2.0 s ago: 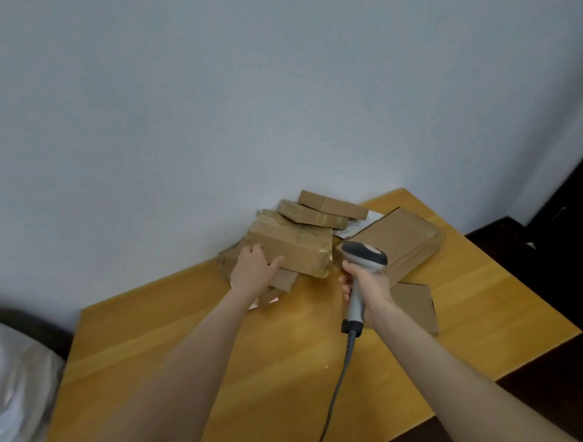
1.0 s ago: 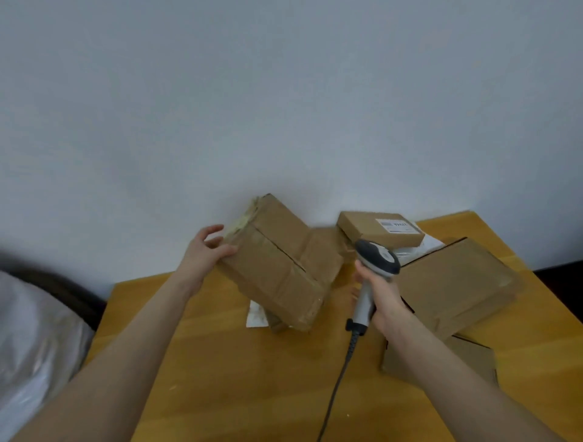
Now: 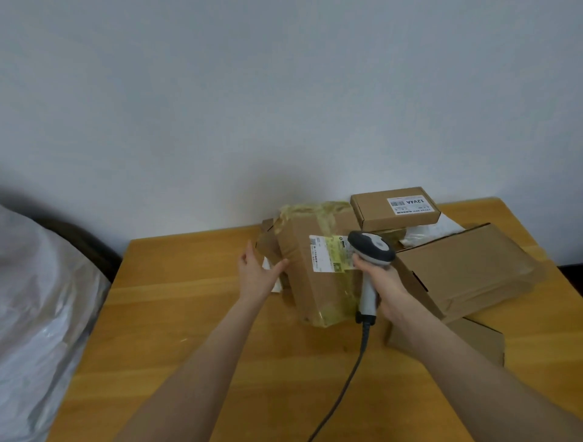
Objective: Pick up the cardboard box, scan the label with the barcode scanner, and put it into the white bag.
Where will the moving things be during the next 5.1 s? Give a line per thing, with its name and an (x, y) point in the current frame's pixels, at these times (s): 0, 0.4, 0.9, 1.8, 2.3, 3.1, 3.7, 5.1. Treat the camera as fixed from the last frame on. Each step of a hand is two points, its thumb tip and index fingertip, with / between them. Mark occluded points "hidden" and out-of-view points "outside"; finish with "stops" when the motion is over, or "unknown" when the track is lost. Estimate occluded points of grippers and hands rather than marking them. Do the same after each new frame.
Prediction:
barcode scanner: (370, 266) (365, 266) (378, 314) (291, 396) outside outside outside outside
cardboard box with yellow tape: (319, 262) (326, 257) (312, 288) (237, 320) (149, 337) (93, 323) outside outside
large white woven sack: (46, 319) (46, 319) (46, 319) (46, 319) (46, 319) (46, 319) (46, 319) outside
left hand: (287, 257)/(248, 241) (318, 203)/(296, 196) (268, 281)/(262, 284) (189, 374)/(182, 361) (81, 392)/(93, 374) (21, 388)/(39, 370) outside outside
right hand: (350, 257)/(356, 256) (345, 257)/(353, 253) (353, 303)/(361, 303) (254, 399)/(259, 401) (95, 440)/outside outside outside outside

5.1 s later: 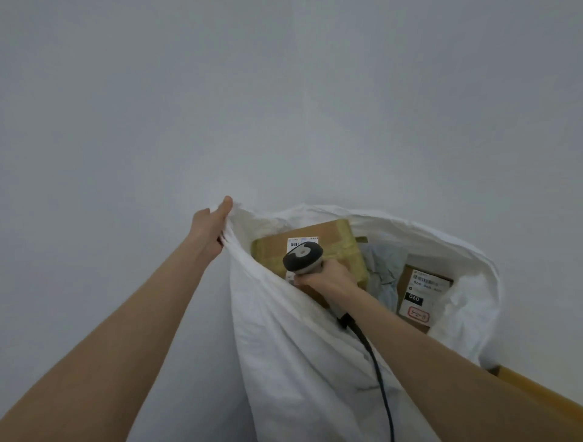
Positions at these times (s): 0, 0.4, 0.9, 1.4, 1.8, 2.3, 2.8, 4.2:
barcode scanner: (314, 273) (351, 267) (370, 272) (539, 331) outside (440, 327) (401, 301) (472, 305)
cardboard box with yellow tape: (308, 255) (305, 258) (310, 257) (310, 257) (307, 265) (302, 277) (292, 317) (289, 313)
large white woven sack: (351, 328) (360, 333) (358, 340) (360, 366) (381, 361) (354, 346) (341, 341) (413, 370)
left hand: (234, 200)/(234, 212) (251, 226)/(245, 226) (258, 223)/(243, 233) (408, 317)/(385, 318) (416, 288)/(396, 290) (322, 289)/(308, 296) (345, 274)/(323, 285) (368, 281)/(365, 258)
right hand: (289, 280)/(304, 278) (329, 269)/(337, 255) (343, 270)/(351, 269) (497, 322)/(493, 314) (539, 253)/(539, 249) (401, 323)/(413, 323) (366, 289)/(382, 291) (443, 294)/(453, 297)

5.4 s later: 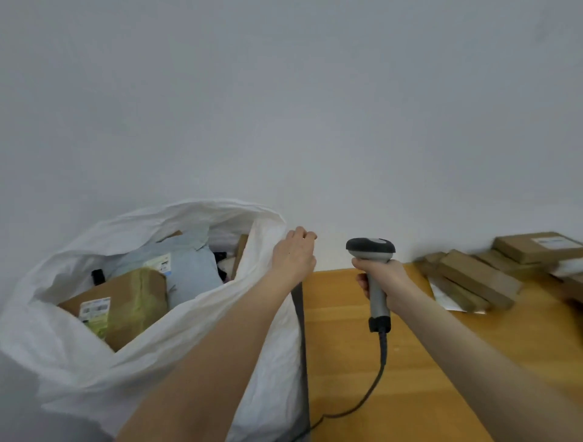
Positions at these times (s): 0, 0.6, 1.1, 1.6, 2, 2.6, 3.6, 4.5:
barcode scanner: (373, 270) outside outside (569, 290) (556, 283) outside outside outside
flat cardboard box with white label: (480, 278) (480, 278) (498, 279) (475, 290) (474, 289) (501, 282) (475, 281) (479, 288)
left hand: (307, 250)/(311, 231) (479, 287)/(475, 271) (553, 299)/(533, 282) (473, 260)/(452, 247) (463, 254)/(448, 260) (493, 258)/(497, 259) (502, 309)/(484, 302) (501, 317)/(479, 311)
right hand: (352, 264)/(357, 271) (566, 314)/(571, 324) outside (550, 280)/(551, 286) (539, 271)/(535, 280) (577, 259)/(578, 274) outside outside

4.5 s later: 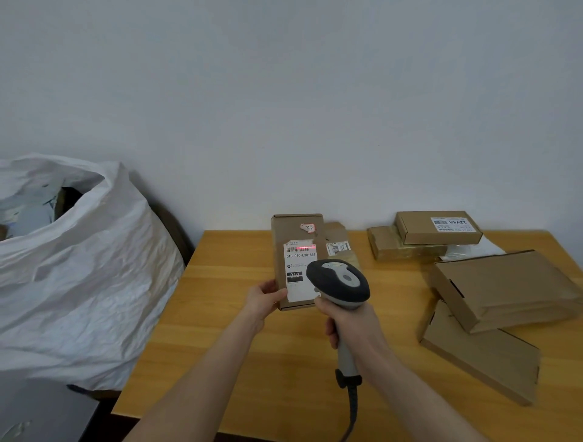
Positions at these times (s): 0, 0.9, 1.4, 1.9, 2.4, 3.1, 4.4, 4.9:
barcode scanner: (341, 305) (282, 246) (62, 183) (67, 182) (110, 198) (327, 261) (357, 254) (286, 252)
flat cardboard box with white label: (300, 261) (242, 233) (16, 162) (51, 195) (68, 199) stops
cardboard box with red-stamped label: (338, 247) (338, 247) (338, 247) (338, 247) (338, 247) (338, 247) (288, 224) (248, 232)
left hand: (287, 292)/(281, 283) (232, 266)/(228, 261) outside (31, 192)/(28, 201) (52, 160)/(56, 149) (289, 232)/(288, 223) (259, 231)/(272, 213) (229, 222)/(235, 204)
right hand: (313, 302)/(317, 310) (256, 241)/(259, 247) (30, 175)/(40, 186) (46, 177)/(54, 183) (91, 190)/(97, 195) (315, 250)/(315, 255) (343, 235)/(348, 247) (265, 245)/(274, 247)

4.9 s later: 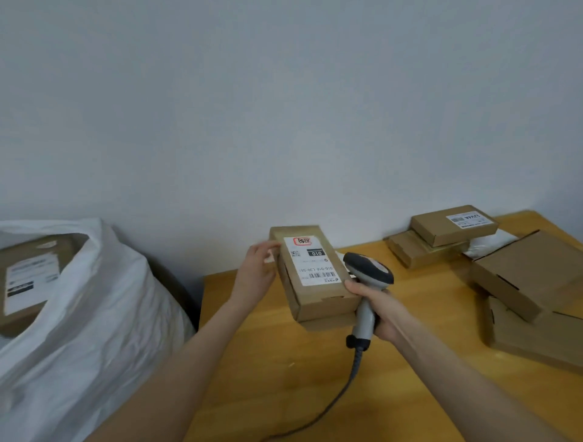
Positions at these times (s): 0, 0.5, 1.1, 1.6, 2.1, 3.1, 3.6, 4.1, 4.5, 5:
barcode scanner: (367, 289) (368, 291) (359, 342) (359, 347) (361, 353) (363, 341) (360, 340) (357, 341) (346, 311) (169, 268)
cardboard box with red-stamped label: (312, 274) (311, 268) (288, 264) (284, 263) (283, 263) (287, 256) (287, 252) (283, 253) (273, 250) outside
left hand: (273, 266)/(278, 243) (295, 294)/(291, 291) (279, 297)/(267, 284) (274, 297)/(263, 285) (274, 297)/(263, 286) (277, 289)/(268, 279) (276, 285)/(267, 274) (271, 288)/(262, 277) (259, 284)/(249, 275) outside
right hand: (341, 287)/(344, 286) (345, 290)/(350, 286) (335, 346)/(339, 359) (337, 356)/(343, 367) (338, 362)/(348, 373) (337, 346)/(340, 351) (334, 349)/(344, 363) (333, 352)/(340, 365) (321, 316)/(324, 321) (130, 277)/(144, 280)

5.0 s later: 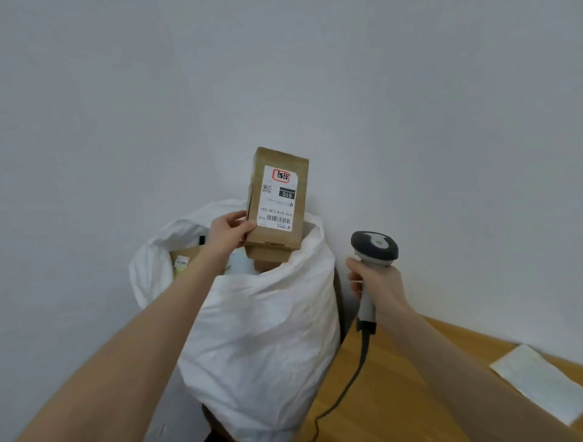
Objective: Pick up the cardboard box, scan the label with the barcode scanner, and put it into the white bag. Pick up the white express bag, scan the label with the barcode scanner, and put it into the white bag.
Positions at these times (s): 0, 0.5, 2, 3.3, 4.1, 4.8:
barcode scanner: (373, 268) (323, 239) (387, 266) outside outside outside
cardboard box with red-stamped label: (277, 202) (254, 246) (284, 239) stops
small white express bag: (541, 381) (541, 381) (541, 381) (514, 380) (552, 368) (552, 385)
left hand: (254, 223)/(247, 213) (227, 230)/(231, 225) (336, 210)/(343, 199) (557, 392)/(545, 383) (514, 340)/(522, 341) (506, 347)/(508, 346)
right hand: (347, 261)/(353, 268) (305, 245)/(310, 245) (372, 255)/(374, 259) outside outside outside

